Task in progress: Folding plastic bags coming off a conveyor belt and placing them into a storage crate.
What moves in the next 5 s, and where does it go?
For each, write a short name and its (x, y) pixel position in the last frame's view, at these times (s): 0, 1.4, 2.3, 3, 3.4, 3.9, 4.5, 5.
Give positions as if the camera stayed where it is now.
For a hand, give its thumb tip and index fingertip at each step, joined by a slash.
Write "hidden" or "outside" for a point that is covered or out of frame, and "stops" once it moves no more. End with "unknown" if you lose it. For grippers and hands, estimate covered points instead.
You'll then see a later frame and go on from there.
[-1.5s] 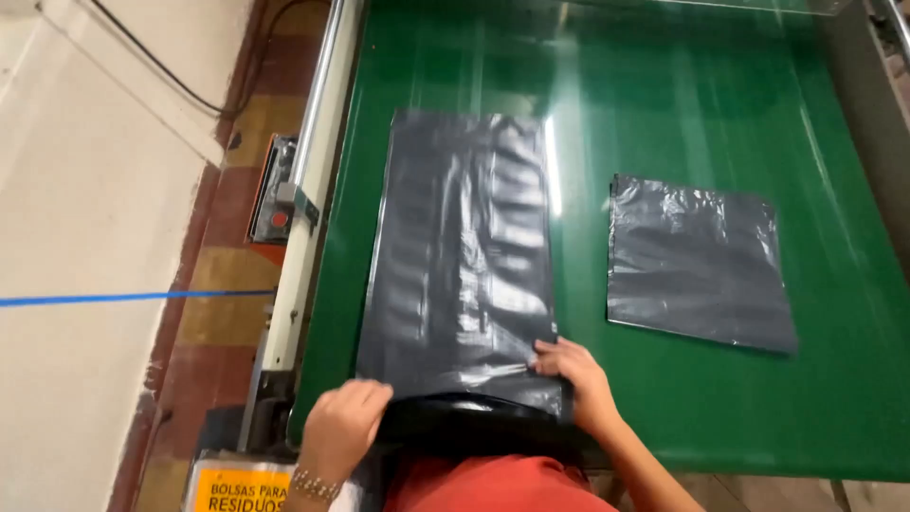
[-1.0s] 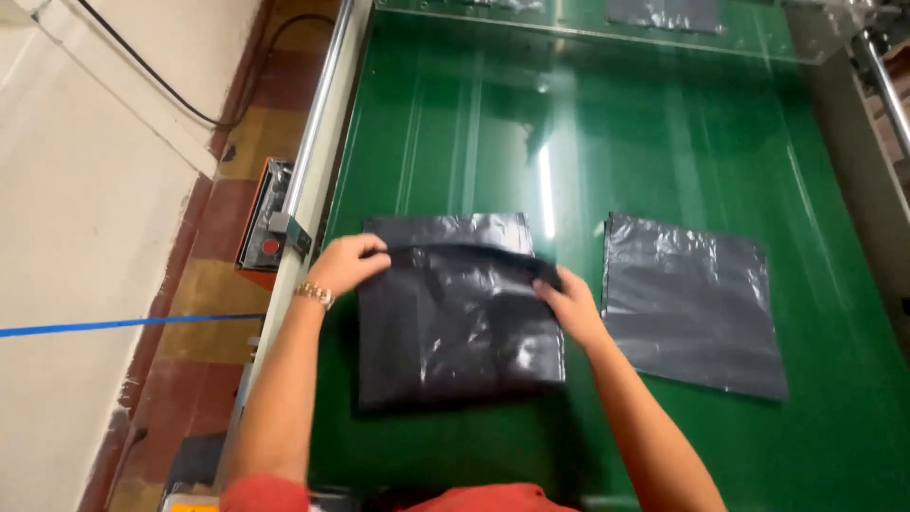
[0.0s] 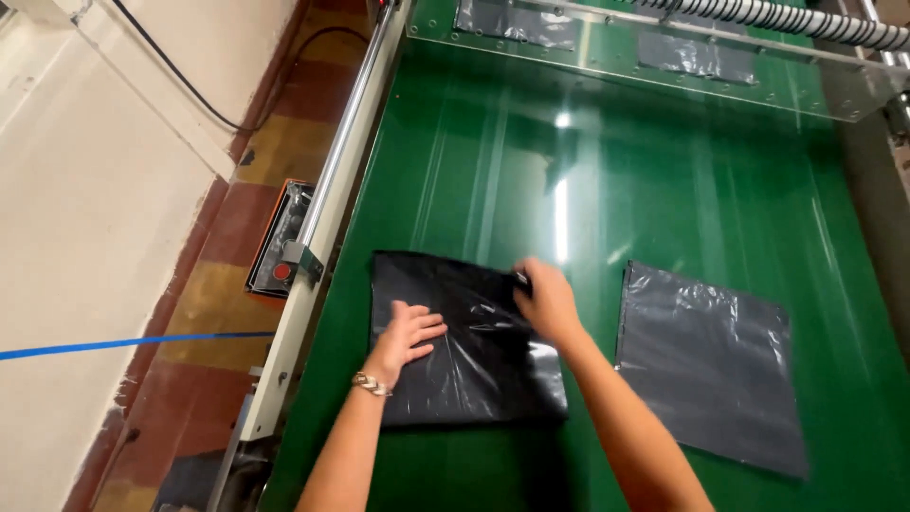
black plastic bag stack: (464, 341) (459, 380) (494, 387) (505, 388) stops
black plastic bag stack: (710, 367) (710, 367) (710, 367) (698, 365) (715, 394) (698, 401) (728, 431) (718, 435)
left hand: (395, 303)/(430, 309) (399, 430)/(404, 406) (458, 378)/(446, 366) (713, 396)/(712, 385) (633, 306)/(677, 334) (638, 374)/(607, 333) (666, 488)/(656, 483) (712, 404)/(678, 402)
right hand: (516, 292)/(517, 273) (481, 403)/(495, 351) (553, 447)/(540, 427) (755, 325)/(771, 304) (820, 390)/(822, 383) (785, 464)/(784, 461) (693, 487)/(686, 460) (736, 467)/(722, 457)

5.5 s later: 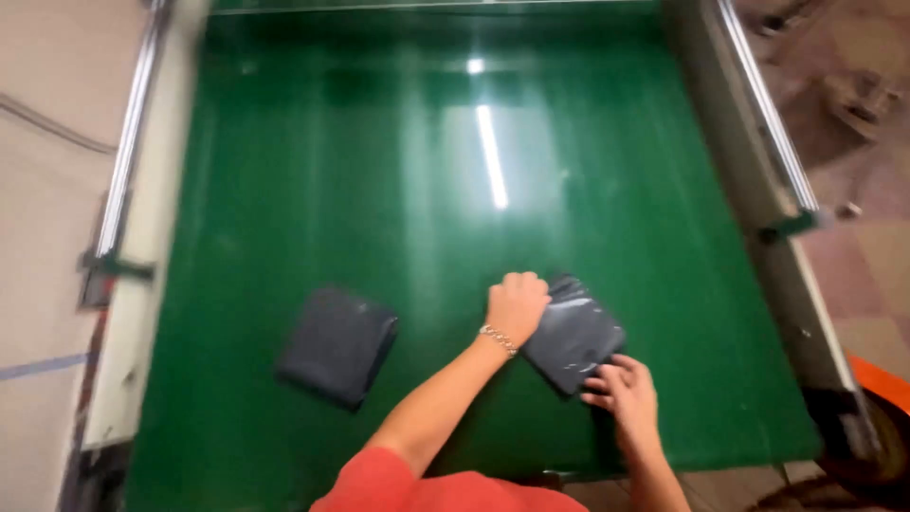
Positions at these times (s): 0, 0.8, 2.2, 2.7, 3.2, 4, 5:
black plastic bag stack: (572, 334) (325, 352) (379, 383) outside outside outside outside
left hand: (550, 302)/(536, 297) (310, 326)/(285, 325) (105, 291)/(46, 276) unknown
right hand: (608, 367)/(614, 358) (355, 352)/(368, 331) (411, 377)/(420, 356) outside outside outside outside

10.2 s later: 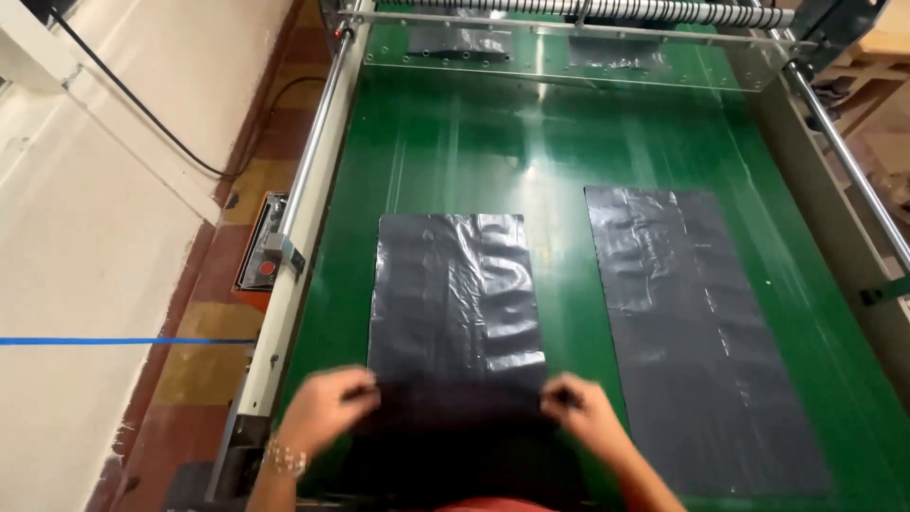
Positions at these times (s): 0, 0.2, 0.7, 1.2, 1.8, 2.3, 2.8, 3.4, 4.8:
black plastic bag stack: (458, 348) (457, 294) (452, 279) (454, 275) (447, 311) (471, 335) (497, 335) (475, 336) (467, 335)
black plastic bag stack: (692, 334) (692, 334) (692, 334) (692, 334) (692, 334) (692, 334) (692, 334) (681, 340) (654, 356)
left hand: (377, 394)/(376, 380) (394, 251)/(382, 248) (393, 223)/(383, 220) (381, 243)/(412, 257) (385, 311)/(367, 290) (437, 396)/(435, 396) (471, 316)/(450, 322) (517, 342)/(509, 328) (603, 291)/(591, 279)
right hand: (542, 401)/(543, 395) (528, 280)/(530, 273) (508, 227)/(521, 210) (495, 236)/(497, 218) (511, 344)/(501, 334) (450, 397)/(435, 370) (513, 356)/(508, 351) (790, 447)/(842, 461) (715, 303)/(726, 311)

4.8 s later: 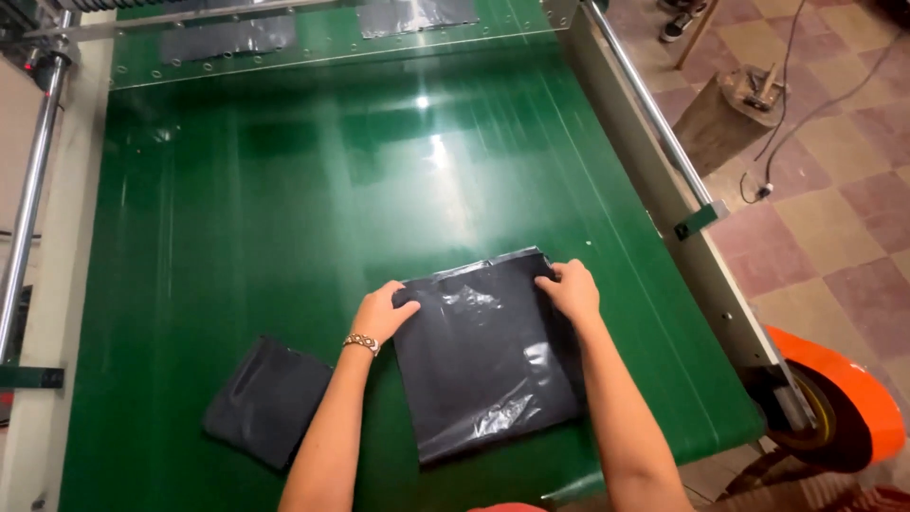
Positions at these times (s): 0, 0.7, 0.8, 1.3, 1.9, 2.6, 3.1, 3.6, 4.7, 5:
black plastic bag stack: (486, 356) (476, 345) (476, 345) (486, 378) (500, 388) (538, 381) (535, 381) (323, 354) (417, 507) outside
left hand: (417, 305)/(407, 292) (463, 339)/(454, 330) (454, 345)/(461, 338) (413, 379)/(412, 368) (466, 480)/(464, 478) (510, 367)/(494, 366) (478, 419)/(467, 411) (242, 377)/(217, 377) outside outside
right hand: (536, 282)/(550, 286) (519, 276)/(536, 269) (523, 274)/(533, 262) (587, 400)/(573, 391) (490, 472)/(477, 443) (559, 412)/(557, 414) (528, 425)/(538, 395) (290, 416)/(303, 392) outside outside

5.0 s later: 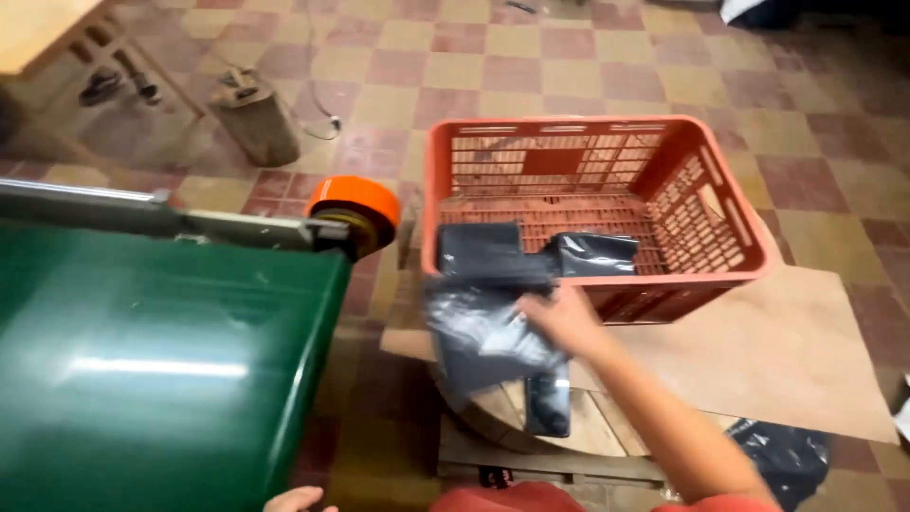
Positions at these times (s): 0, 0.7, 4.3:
black plastic bag stack: (491, 333) (599, 258) hidden
left hand: (333, 508)/(316, 490) (405, 468)/(398, 463) unknown
right hand: (519, 303)/(520, 301) (615, 253)/(623, 255) unknown

